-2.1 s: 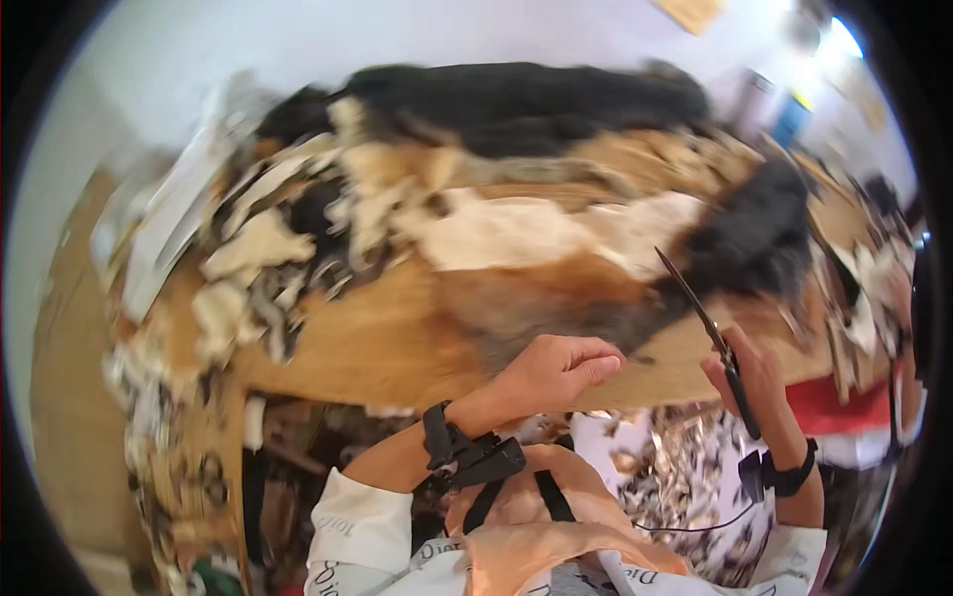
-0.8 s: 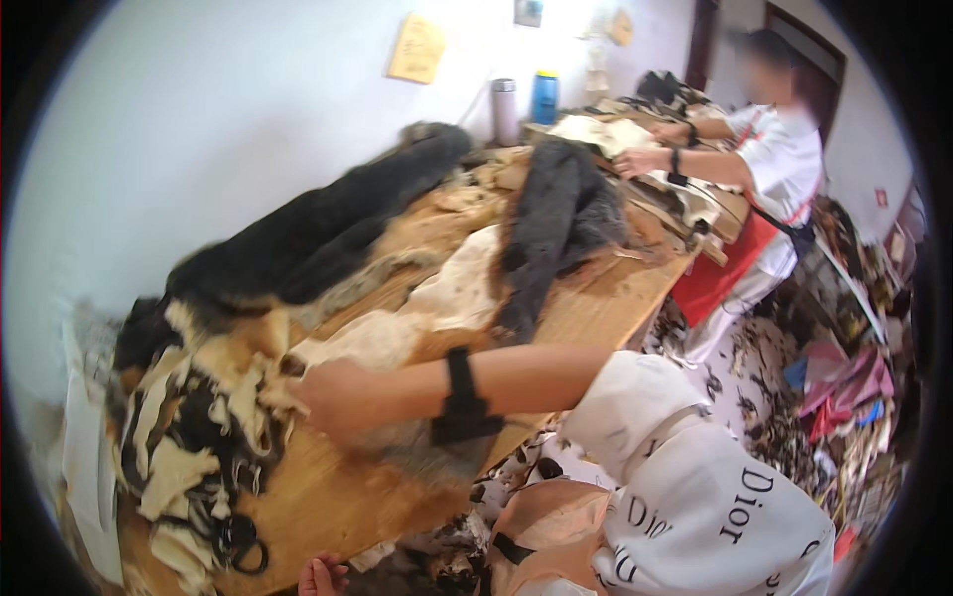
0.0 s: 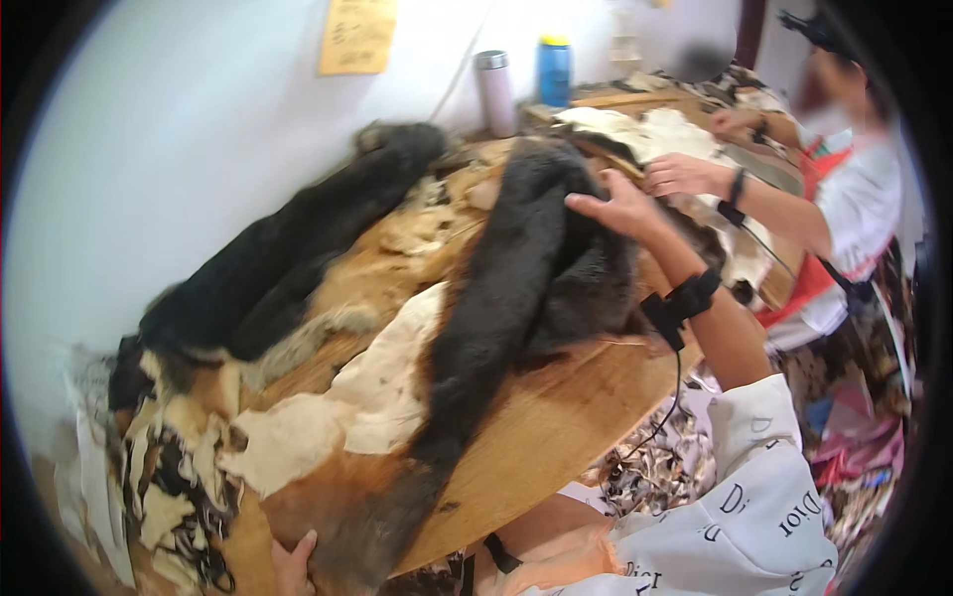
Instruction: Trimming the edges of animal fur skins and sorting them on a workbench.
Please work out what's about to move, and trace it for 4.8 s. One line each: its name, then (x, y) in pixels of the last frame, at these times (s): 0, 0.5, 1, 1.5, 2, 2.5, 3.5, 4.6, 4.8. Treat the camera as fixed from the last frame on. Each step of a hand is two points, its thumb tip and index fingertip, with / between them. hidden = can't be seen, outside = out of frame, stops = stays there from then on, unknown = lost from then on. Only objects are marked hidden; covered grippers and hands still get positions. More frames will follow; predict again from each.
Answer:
dark grey and rust-brown fur pelt: (447, 372) (453, 377) (391, 441) (396, 472) (414, 471) (404, 492) (389, 491) (104, 503) (73, 516)
left hand: (308, 534)/(293, 518) (317, 525)/(307, 515) (261, 546)/(284, 525) (267, 478)/(271, 466) (334, 480)/(331, 480) (385, 551)/(406, 538) (342, 483)/(289, 452) (147, 548)/(133, 527) (95, 543)/(87, 530)
right hand: (573, 205)/(604, 181) (563, 180)/(553, 148) (403, 569)/(359, 573) (470, 585)/(436, 588) (490, 578)/(440, 587) (503, 559)/(455, 579) (492, 486)/(494, 443) (162, 471)/(127, 410) (77, 461)/(60, 410)

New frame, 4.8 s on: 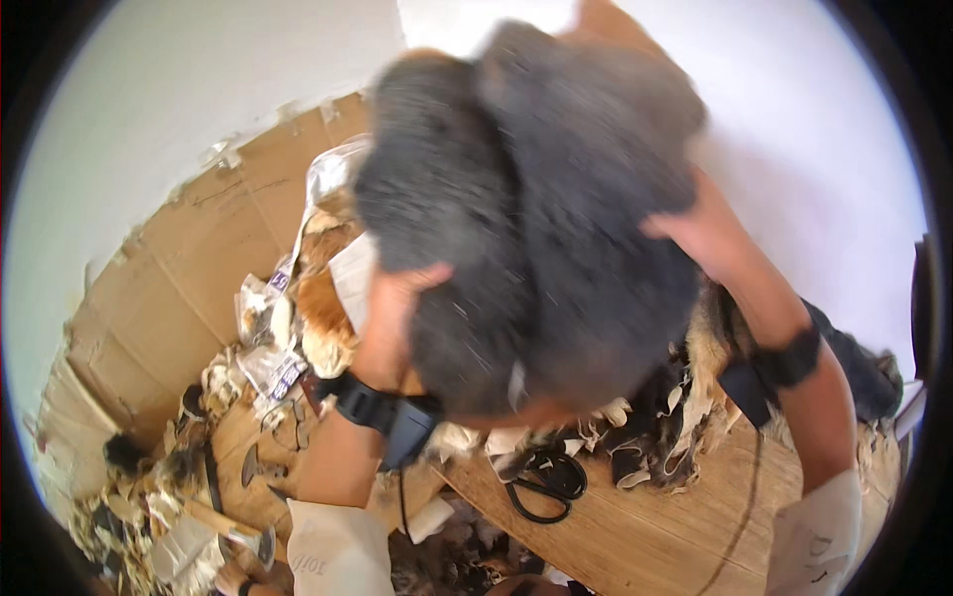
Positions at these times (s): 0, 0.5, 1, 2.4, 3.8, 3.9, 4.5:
dark grey and rust-brown fur pelt: (529, 223) (419, 228) stops
large black and tan pelt with cream underside: (861, 380) (861, 380) (861, 380) (861, 380) (861, 380) (861, 380) (811, 378)
folded white sheet: (351, 280) (351, 280) (493, 239) hidden hidden hidden hidden
left hand: (453, 268)/(435, 233) (366, 237)/(367, 239) (348, 237)/(363, 240) (743, 414)/(745, 391) (678, 304)/(670, 301) (680, 292)/(671, 289) (720, 290)/(715, 240)
right hand: (636, 227)/(658, 167) (530, 289)/(529, 287) (472, 301)/(472, 290) unknown

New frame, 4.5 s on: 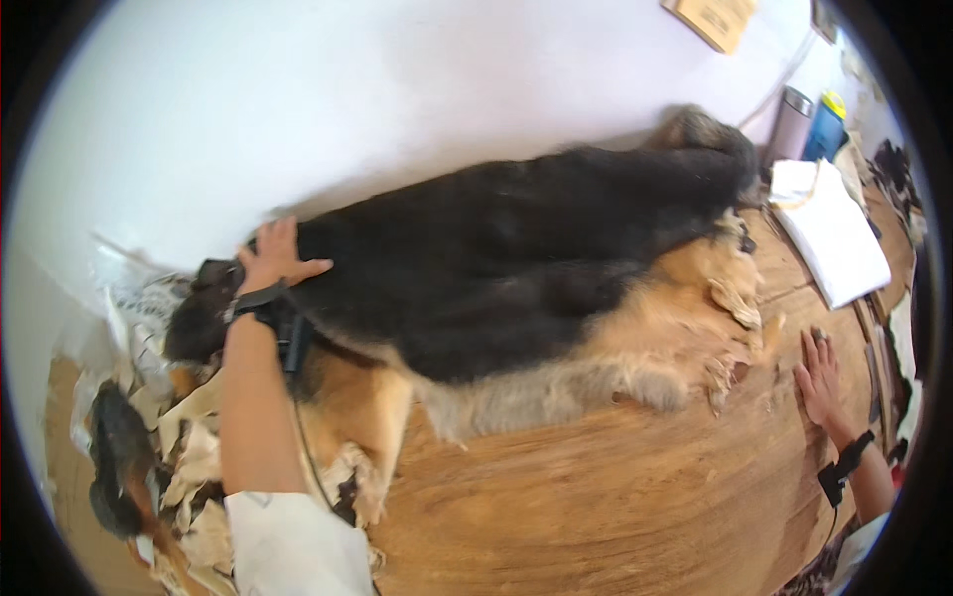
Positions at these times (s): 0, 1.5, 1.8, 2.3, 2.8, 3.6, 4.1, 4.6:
large black and tan pelt with cream underside: (506, 291) (577, 477) (585, 496) (762, 485) (752, 433) (779, 441) (766, 424) (750, 446)
dark fan-shaped scraper blade: hidden (410, 341) (410, 341) (410, 341) (410, 337) (547, 270) (675, 207) (675, 207)
heap of black and cream fur scraps: (191, 462) (191, 462) (191, 462) (191, 462) (191, 462) (191, 462) (191, 462) (244, 483)
left hand: (325, 269)/(286, 220) outside/(356, 593) outside outside/(628, 580) (451, 396)/(435, 380) (510, 328)/(499, 320) (637, 261)/(616, 225) (335, 468)/(304, 401)
right hand: (800, 370)/(808, 335) (747, 223)/(749, 219) (765, 225)/(767, 227) (897, 430)/(898, 396) (824, 434)/(835, 397) (809, 452)/(821, 406) (810, 461)/(825, 412) (823, 418)/(830, 379)

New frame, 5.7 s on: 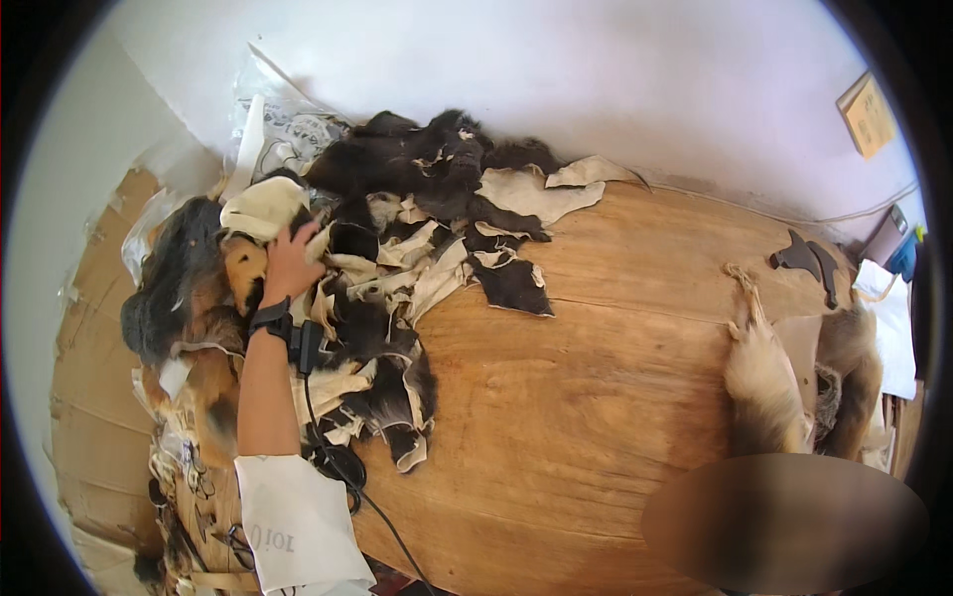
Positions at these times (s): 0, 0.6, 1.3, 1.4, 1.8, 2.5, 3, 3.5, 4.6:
large black and tan pelt with cream underside: (804, 395) (804, 395) (851, 461) (851, 443) (840, 393) (796, 374) (808, 373) (810, 396) (767, 538)
heap of black and cream fur scraps: (365, 298) (529, 314) stops
left hand: (314, 267)/(312, 229) (501, 336)/(494, 306) (739, 345)/(732, 336) (724, 336)/(716, 323) (597, 327)/(592, 294) (538, 292)/(544, 261) (518, 274)/(522, 268) (519, 486)/(533, 475) (467, 553)/(487, 522)
right hand: (839, 482)/(846, 465) (823, 473)/(830, 456) (798, 517)/(836, 465) (808, 501)/(840, 451) (843, 409)/(843, 381) (817, 358)/(835, 333) (834, 346)/(850, 340) (811, 328)/(821, 317) (813, 515)/(837, 484)

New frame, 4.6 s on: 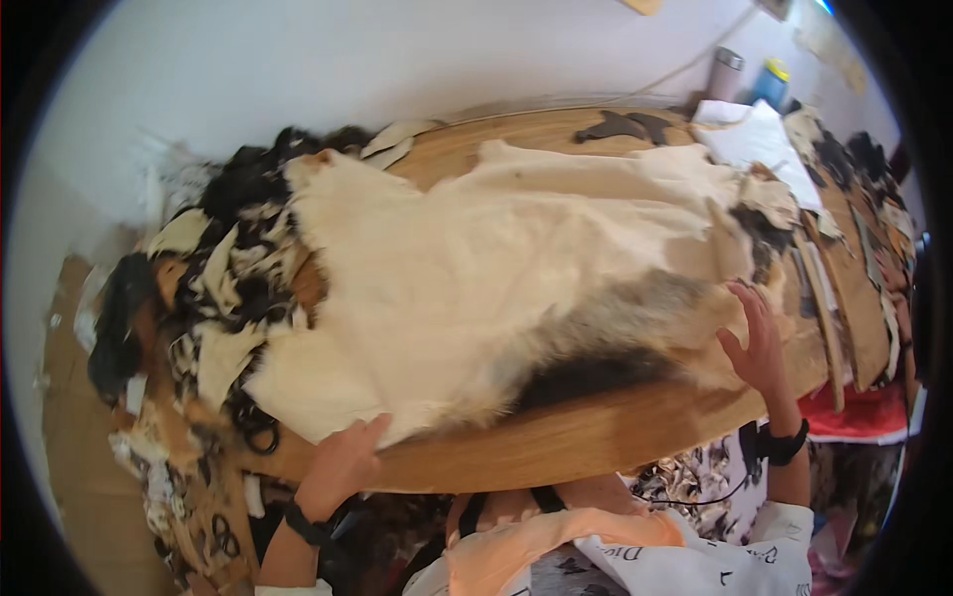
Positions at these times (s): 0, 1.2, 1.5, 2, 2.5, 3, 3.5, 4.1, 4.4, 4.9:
large black and tan pelt with cream underside: (499, 283) (574, 300) (610, 295) (578, 290) (550, 296) (554, 329) (532, 339) (526, 343) (542, 343) (535, 335)
dark fan-shaped scraper blade: (612, 127) (612, 127) (612, 127) (612, 127) (612, 127) (612, 127) (612, 127) (586, 113) stops
left hand: (368, 452)/(374, 419) (348, 268)/(324, 254) (339, 271)/(319, 266) (339, 277)/(321, 269) (345, 280)/(328, 275) (342, 277)/(325, 273) (341, 283)/(324, 279) (340, 285)/(323, 281) (323, 265)/(301, 263) (364, 246)/(333, 241)
right hand: (722, 331)/(730, 288) (632, 297)/(647, 259) (737, 304)/(750, 286) (738, 256)/(745, 257) (665, 191)/(652, 182) (703, 253)/(703, 254) (658, 181)/(658, 174) (591, 142)/(578, 125) (730, 223)/(740, 229) (736, 268)/(742, 263)

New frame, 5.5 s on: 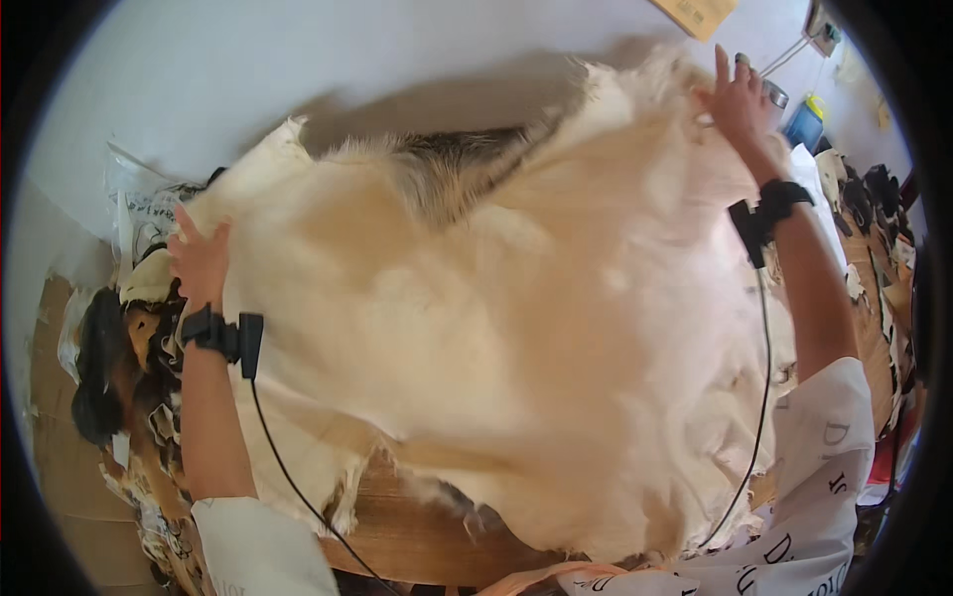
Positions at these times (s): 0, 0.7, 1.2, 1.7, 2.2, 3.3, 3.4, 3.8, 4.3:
large black and tan pelt with cream underside: (499, 313) (498, 354) (540, 368) (535, 373) (549, 444) (528, 376) (527, 372) (557, 372) (574, 366)
left hand: (237, 220)/(202, 203) (286, 455)/(260, 446) (254, 457)/(226, 438) (367, 434)/(349, 394) (357, 524)/(341, 481) (457, 342)/(455, 294) (451, 329)/(450, 283) (424, 309)/(424, 271) (420, 296)/(428, 274)
right hand: (702, 94)/(717, 56) (666, 432)/(667, 383) (667, 443)/(667, 395) (660, 440)/(660, 392) (654, 524)/(659, 481) (582, 316)/(551, 287) (578, 304)/(549, 276) (576, 250)/(570, 213) (690, 249)/(693, 229)

